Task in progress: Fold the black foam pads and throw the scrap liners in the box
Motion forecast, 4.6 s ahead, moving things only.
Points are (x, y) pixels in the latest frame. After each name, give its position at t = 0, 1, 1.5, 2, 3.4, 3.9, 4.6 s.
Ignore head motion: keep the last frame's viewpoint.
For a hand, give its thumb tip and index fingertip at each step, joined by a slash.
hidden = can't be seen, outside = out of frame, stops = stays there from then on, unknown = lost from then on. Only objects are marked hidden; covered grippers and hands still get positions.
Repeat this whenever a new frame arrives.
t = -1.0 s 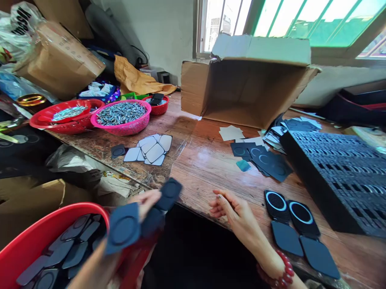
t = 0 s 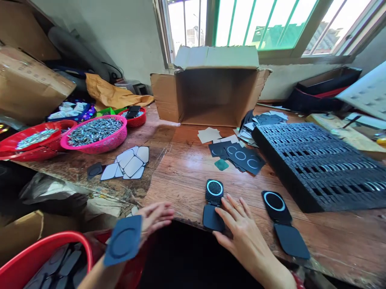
black hinged foam pad: (213, 205) (207, 188) (207, 188) (199, 207) (193, 201) (199, 198) (199, 212)
black cover sticker with ring: (124, 240) (179, 209) (182, 204) (202, 184) (207, 198) (218, 189) (210, 202)
left hand: (173, 204)/(177, 202) (203, 199)/(203, 200) (208, 202)/(210, 201) (209, 224)/(211, 198) (199, 199)/(197, 202) (198, 209)/(196, 193) (199, 208)/(205, 207)
right hand: (222, 225)/(215, 210) (189, 216)/(180, 218) (194, 199)/(189, 207) (213, 181)/(209, 185) (214, 202)/(215, 190) (222, 188)/(223, 194) (215, 197)/(217, 202)

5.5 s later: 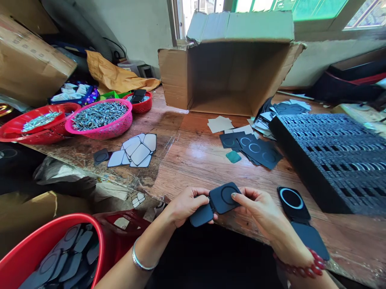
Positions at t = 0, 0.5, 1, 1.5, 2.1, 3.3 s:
black hinged foam pad: (212, 207) (213, 207) (214, 204) (215, 200) (219, 199) (224, 206)
left hand: (214, 203)/(220, 201) (217, 200)/(215, 201) (217, 197)/(221, 196) (216, 193)/(223, 195) (219, 194)/(223, 192) (224, 198)/(225, 197)
right hand: (228, 194)/(231, 199) (229, 193)/(231, 199) (235, 194)/(233, 196) (233, 202)/(233, 188) (245, 192)/(250, 178) (246, 190)/(254, 194)

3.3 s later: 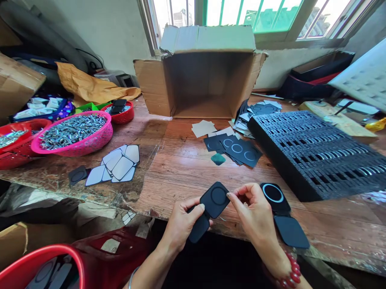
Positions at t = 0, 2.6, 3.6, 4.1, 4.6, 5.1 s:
black cover sticker with ring: hidden hidden (192, 197) (186, 199) (186, 203) (245, 184)
black sticker sheet with white liner: hidden (249, 154) (187, 185) (183, 188) (182, 181) (181, 176)
left hand: (209, 204)/(211, 202) (117, 196)/(118, 195) (194, 179)/(197, 175) (182, 175)/(188, 178) unknown
right hand: (230, 191)/(238, 195) (246, 169)/(244, 166) (201, 180)/(196, 174) (200, 190)/(189, 190) (214, 222)/(199, 217) (246, 188)/(255, 178)

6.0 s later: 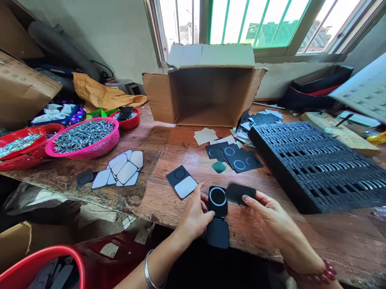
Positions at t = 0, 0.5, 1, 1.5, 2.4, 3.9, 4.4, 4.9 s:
black hinged foam pad: (218, 217) (212, 230) (199, 225) (199, 228) (200, 230) (203, 229) (203, 214) (205, 216)
black cover sticker with ring: (241, 194) (224, 201) (221, 211) (217, 219) (216, 220) (217, 218) (210, 207) (214, 207)
left hand: (210, 213)/(205, 183) (218, 211)/(215, 202) (202, 216)/(209, 209) (202, 225)/(214, 216) (204, 227)/(216, 217) (209, 222)/(216, 213) (207, 208)/(214, 198) (209, 212)/(214, 200)
right hand: (242, 196)/(236, 191) (225, 201)/(221, 200) (221, 210)/(219, 209) (214, 216)/(213, 219) (215, 217)/(214, 220) (218, 216)/(214, 219) (226, 214)/(217, 201) (231, 204)/(234, 189)

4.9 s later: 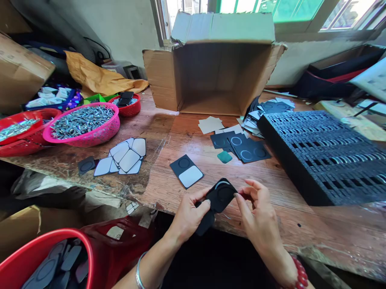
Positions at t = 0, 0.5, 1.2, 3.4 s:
black hinged foam pad: (213, 206) (216, 212) (218, 215) hidden
left hand: (215, 201)/(220, 190) (220, 204)/(222, 191) (223, 207)/(225, 194) (131, 200)/(135, 191)
right hand: (238, 194)/(243, 180) (237, 191)/(238, 195) (238, 192)/(243, 194) (269, 222)/(271, 205)

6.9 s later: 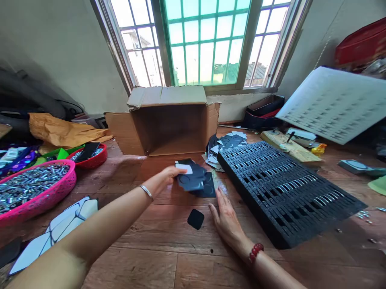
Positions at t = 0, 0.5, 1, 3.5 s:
black sticker sheet with white liner: (185, 169) (206, 177) (203, 178) (180, 199)
bunch of black sticker sheets: (197, 181) (212, 187) (211, 189) (189, 213)
black slotted foam tray: (282, 186) (282, 186) (282, 186) (302, 189)
left hand: (188, 166)/(189, 168) (209, 174)/(209, 175) (208, 174)/(207, 174) (185, 210)/(187, 202)
right hand: (212, 203)/(214, 189) (213, 200)/(215, 187) (219, 201)/(218, 192) (357, 224)/(354, 217)

